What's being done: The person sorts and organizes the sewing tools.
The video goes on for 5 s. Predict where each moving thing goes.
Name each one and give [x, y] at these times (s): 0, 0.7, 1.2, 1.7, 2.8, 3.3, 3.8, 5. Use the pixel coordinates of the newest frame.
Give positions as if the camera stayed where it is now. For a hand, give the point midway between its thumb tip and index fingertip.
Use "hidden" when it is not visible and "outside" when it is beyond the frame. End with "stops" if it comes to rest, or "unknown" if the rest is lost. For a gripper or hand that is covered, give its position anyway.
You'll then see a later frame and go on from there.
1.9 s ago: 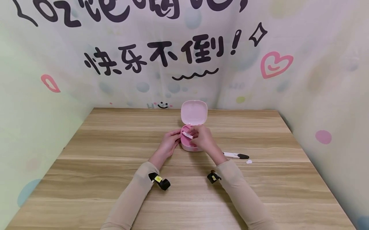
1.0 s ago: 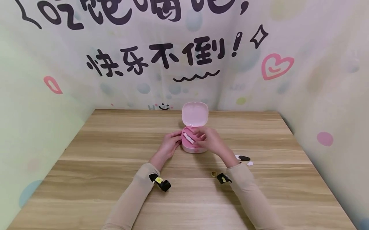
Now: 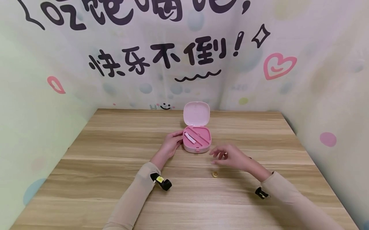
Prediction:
gold thimble ring: [214, 174] [214, 174] [214, 172] [214, 171] [209, 153] [205, 145] [200, 141] [189, 139]
right hand: [211, 159] [213, 169] [212, 173] [212, 172] [208, 155] [205, 147] [199, 142] [188, 141]

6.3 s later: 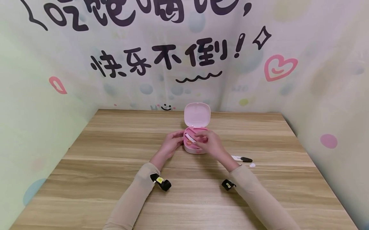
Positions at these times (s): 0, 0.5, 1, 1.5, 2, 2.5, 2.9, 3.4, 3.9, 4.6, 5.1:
white and black thread snips: [240, 158] [240, 158] [240, 158] [240, 158] [240, 158] [235, 157] [235, 157] [233, 153] [229, 148] [221, 141] [216, 138]
right hand: [194, 140] [208, 140] [219, 145] [228, 150] [232, 155] [233, 159] [231, 159] [230, 154] [227, 149] [221, 143] [215, 139]

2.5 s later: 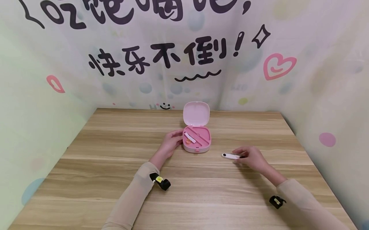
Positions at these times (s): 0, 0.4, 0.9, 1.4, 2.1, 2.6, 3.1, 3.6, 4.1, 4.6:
white and black thread snips: [234, 157] [234, 156] [232, 152] [228, 147] [221, 140] [215, 137] [211, 135] [205, 134] [201, 134] [197, 133]
right hand: [232, 158] [230, 157] [229, 153] [227, 148] [220, 141] [214, 138] [210, 136] [205, 135] [199, 135] [196, 134]

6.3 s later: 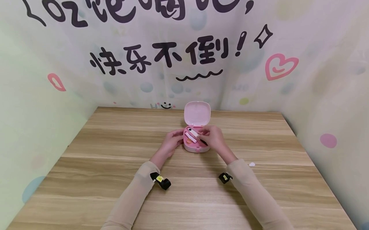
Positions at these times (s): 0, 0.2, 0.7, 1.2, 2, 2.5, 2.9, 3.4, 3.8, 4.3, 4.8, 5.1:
right hand: [197, 134] [199, 134] [208, 136] [217, 140] [232, 147] [241, 152] [249, 158] [252, 164] [250, 164] [251, 166] [250, 163] [249, 161]

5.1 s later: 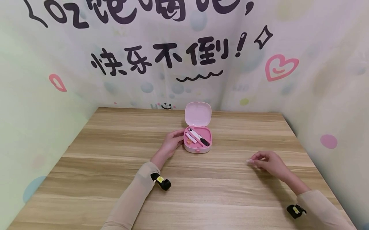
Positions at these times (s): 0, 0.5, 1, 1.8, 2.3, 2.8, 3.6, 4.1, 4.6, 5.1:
small white needle threader: [250, 161] [243, 154] [237, 147] [226, 138] [220, 134] [216, 133] [210, 130] stops
right hand: [249, 161] [244, 154] [239, 147] [228, 138] [222, 134] [218, 133] [213, 130] stops

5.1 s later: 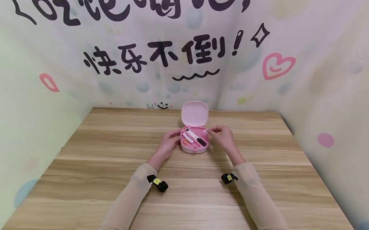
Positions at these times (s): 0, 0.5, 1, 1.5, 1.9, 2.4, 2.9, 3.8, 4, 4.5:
left hand: [181, 133] [181, 133] [181, 133] [181, 133] [181, 133] [179, 132] [177, 129] [179, 113] [180, 112] [183, 109]
right hand: [208, 131] [206, 130] [205, 132] [205, 133] [206, 132] [208, 131] [212, 128] [211, 116] [210, 113] [207, 110]

